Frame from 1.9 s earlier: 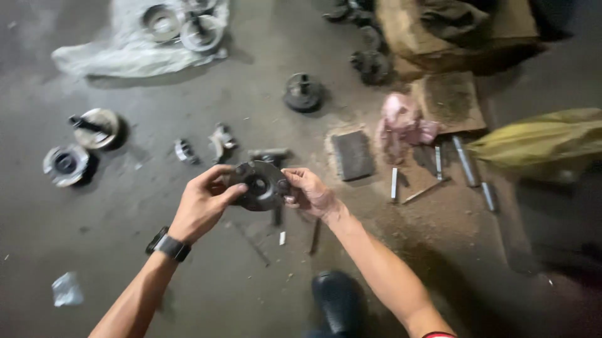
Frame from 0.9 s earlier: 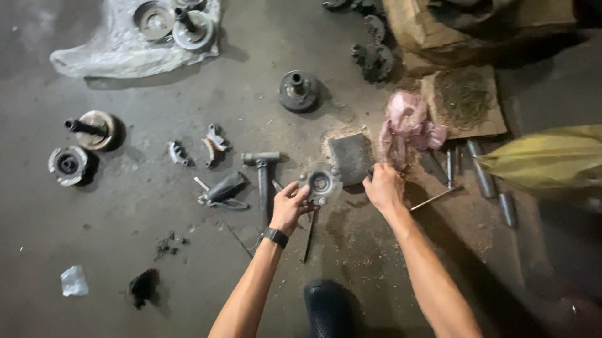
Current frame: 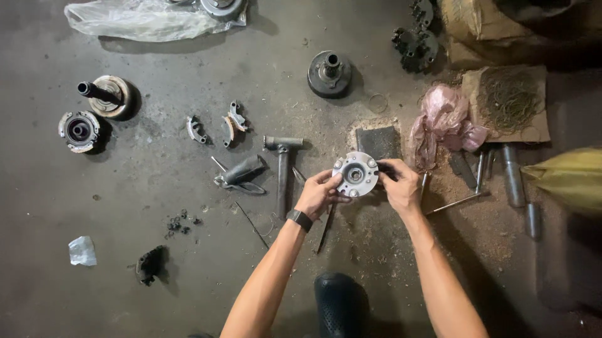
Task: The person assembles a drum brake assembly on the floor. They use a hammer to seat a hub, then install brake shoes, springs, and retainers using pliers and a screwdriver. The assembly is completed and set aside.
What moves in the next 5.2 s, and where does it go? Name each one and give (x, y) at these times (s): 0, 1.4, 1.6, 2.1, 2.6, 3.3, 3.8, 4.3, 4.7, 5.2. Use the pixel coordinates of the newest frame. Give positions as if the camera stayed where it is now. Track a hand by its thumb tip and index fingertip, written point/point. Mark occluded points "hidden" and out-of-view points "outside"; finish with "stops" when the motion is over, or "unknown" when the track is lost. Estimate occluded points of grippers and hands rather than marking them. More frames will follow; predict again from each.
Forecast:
round metal backing plate with hub: (356, 174) (362, 182) (363, 184) (362, 180) (360, 182) (357, 179) (348, 182) (344, 183) (350, 187) (364, 183)
metal hammer: (283, 164) (449, 174) (439, 203) (380, 191) (394, 190) (402, 190) (384, 243) (386, 251) (386, 251) (386, 241)
short dark metal tube: (384, 169) hidden hidden hidden hidden hidden hidden (383, 190) (372, 206) hidden
left hand: (338, 177)/(341, 171) (352, 182)/(340, 184) (353, 181)/(343, 180) (352, 180)/(342, 180) (352, 184)/(343, 182) (349, 179)/(340, 179) (339, 184)/(336, 189) (330, 189)/(337, 191) (336, 194)/(340, 203) (348, 182)/(339, 179)
right hand: (379, 173)/(379, 162) (442, 171)/(429, 170) (422, 181)/(420, 169) (384, 197)/(390, 191) (391, 184)/(393, 179) (400, 196)/(403, 196) (380, 209)/(385, 190) (377, 194)/(377, 183) (363, 209)/(360, 197) (384, 234)/(402, 218)

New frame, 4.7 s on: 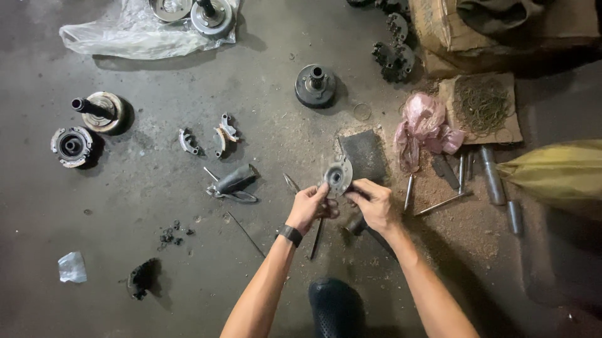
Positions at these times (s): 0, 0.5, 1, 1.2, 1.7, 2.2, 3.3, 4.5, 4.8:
round metal backing plate with hub: (337, 177) (350, 175) (353, 176) (352, 175) (354, 172) (353, 169) (349, 171) (347, 177) (352, 165)
metal hammer: (369, 231) (373, 228) (461, 190) (455, 190) (445, 182) (465, 170) (378, 219) (379, 215) (376, 211)
short dark metal tube: (357, 192) hidden hidden hidden hidden hidden hidden (371, 177) hidden
left hand: (325, 185)/(329, 194) (335, 174)/(327, 172) (342, 169)/(332, 172) (342, 170)/(331, 174) (343, 167)/(334, 169) (343, 165)/(331, 170) (338, 169)/(328, 178) (334, 175)/(328, 170) (342, 168)/(332, 167)
right hand: (349, 196)/(346, 185) (371, 221)/(387, 207) (451, 198)/(436, 187) (430, 179)/(421, 166) (429, 184)/(419, 173) (447, 174)/(432, 168) (378, 230)/(389, 218) (372, 175)/(366, 167) (377, 214)/(391, 195)

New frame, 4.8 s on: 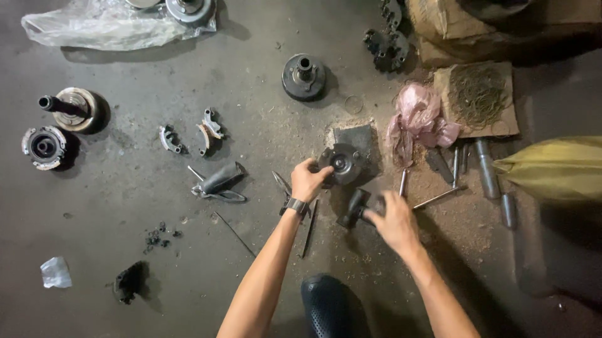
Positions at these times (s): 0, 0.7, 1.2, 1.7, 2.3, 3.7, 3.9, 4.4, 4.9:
round metal backing plate with hub: (340, 164) (342, 165) (344, 167) (339, 166) (340, 168) (322, 178) (291, 194) (195, 287) (210, 280)
metal hammer: (365, 212) (499, 187) (508, 161) (461, 145) (456, 151) (367, 234) stops
short dark metal tube: hidden hidden hidden hidden hidden (417, 179) (369, 176) (243, 283) (247, 175)
left hand: (330, 168)/(321, 167) (332, 163)/(319, 163) (333, 164)/(323, 162) (329, 164)/(318, 166) (329, 166)/(319, 166) (309, 179)/(311, 172) (283, 190)/(279, 173) (184, 295)/(187, 290) (201, 302)/(199, 294)
right hand: (366, 215)/(381, 195) (477, 196)/(450, 187) (472, 172)/(459, 162) (428, 165)/(421, 154) (423, 166)/(414, 165) (403, 180)/(415, 175) (359, 178)/(366, 166) (238, 289)/(237, 280) (242, 177)/(238, 165)

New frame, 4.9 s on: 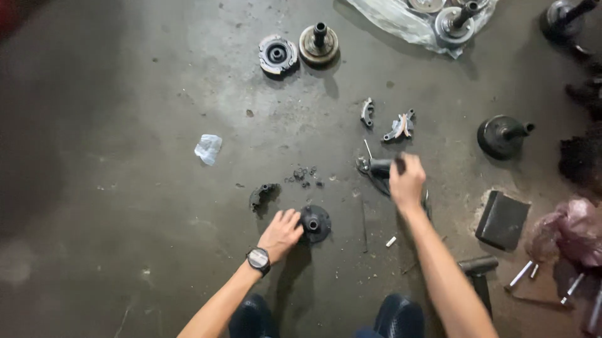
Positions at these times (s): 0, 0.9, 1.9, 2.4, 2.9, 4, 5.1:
round metal backing plate with hub: (313, 224) (315, 200) (317, 202) (320, 198) (319, 199) stops
curved brake shoe: (394, 131) (336, 209) (327, 220) hidden hidden (284, 206) (284, 190)
curved brake shoe: (407, 124) (407, 124) (407, 124) (419, 115) (354, 199) (333, 223) (315, 236)
curved brake shoe: (367, 113) (367, 113) (367, 113) (367, 113) (367, 113) (367, 113) (350, 197)
left hand: (295, 236)/(297, 229) (314, 205)/(312, 200) (317, 208)/(313, 203) (320, 207)/(317, 196) (317, 204)/(316, 197) (315, 206)/(320, 194) (316, 209)/(319, 198)
right hand: (394, 164)/(398, 153) (337, 217)/(338, 194) (330, 226)/(333, 208) (411, 121)/(431, 108) (353, 207)/(355, 184) (349, 185)/(354, 177) (351, 201)/(355, 190)

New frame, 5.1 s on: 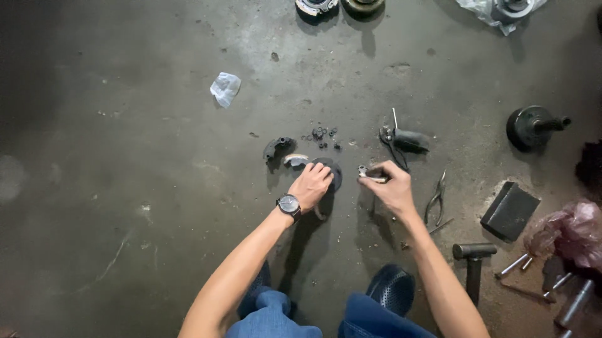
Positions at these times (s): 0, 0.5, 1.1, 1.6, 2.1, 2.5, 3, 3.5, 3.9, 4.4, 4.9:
curved brake shoe: (373, 175) (346, 181) (359, 164) (359, 164) (359, 164) (359, 164) (359, 164) (359, 164) hidden hidden hidden
small dark spring: (337, 146) (337, 146) (340, 145) (345, 155) (331, 165) (330, 164) hidden hidden hidden hidden hidden
right hand: (363, 180)/(369, 170) (343, 188)/(345, 168) (339, 152)/(340, 143) (345, 160)/(345, 151) (332, 169)/(330, 162) (335, 171)/(329, 164) (372, 171)/(385, 158) (346, 171)/(353, 157) (341, 167)/(347, 144) (329, 174)/(326, 160) (332, 164)/(332, 148)

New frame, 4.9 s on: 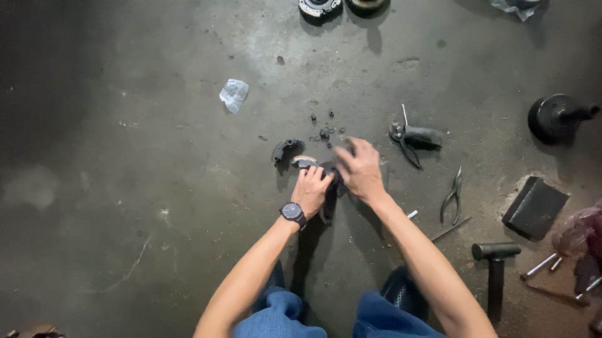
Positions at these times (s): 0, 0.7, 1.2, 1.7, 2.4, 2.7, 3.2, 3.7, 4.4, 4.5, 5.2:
round metal backing plate with hub: (328, 179) (334, 179) (335, 176) (336, 178) (335, 179) (335, 178) (336, 177) (336, 177) (339, 177) (339, 179) (346, 185)
curved brake shoe: (325, 214) (329, 213) (353, 199) (353, 197) (352, 197) (352, 198) (351, 197) (350, 191) (353, 177) (352, 177) (356, 184)
curved brake shoe: hidden hidden (332, 149) (321, 168) (322, 170) (321, 168) (323, 166) (326, 167) (332, 160) hidden hidden
small dark spring: hidden (354, 145) (346, 141) (351, 171) (356, 171) (352, 171) (350, 172) hidden hidden hidden hidden
left hand: (323, 184)/(331, 174) (325, 177)/(334, 155) (336, 184)/(326, 157) (337, 182)/(324, 161) (337, 183)/(323, 163) (337, 182)/(324, 162) (337, 183)/(324, 163) (337, 182)/(326, 157) (336, 184)/(331, 153) (335, 187)/(328, 161) (336, 198)/(353, 172)
right hand: (338, 165)/(336, 149) (354, 150)/(353, 135) (341, 144)/(343, 136) (347, 174)/(349, 169) (351, 172)/(354, 165) (348, 174)/(349, 165) (347, 175)/(352, 171) (347, 198)/(354, 162) (363, 175)/(356, 159) (361, 174)/(354, 159) (336, 116)/(339, 109)

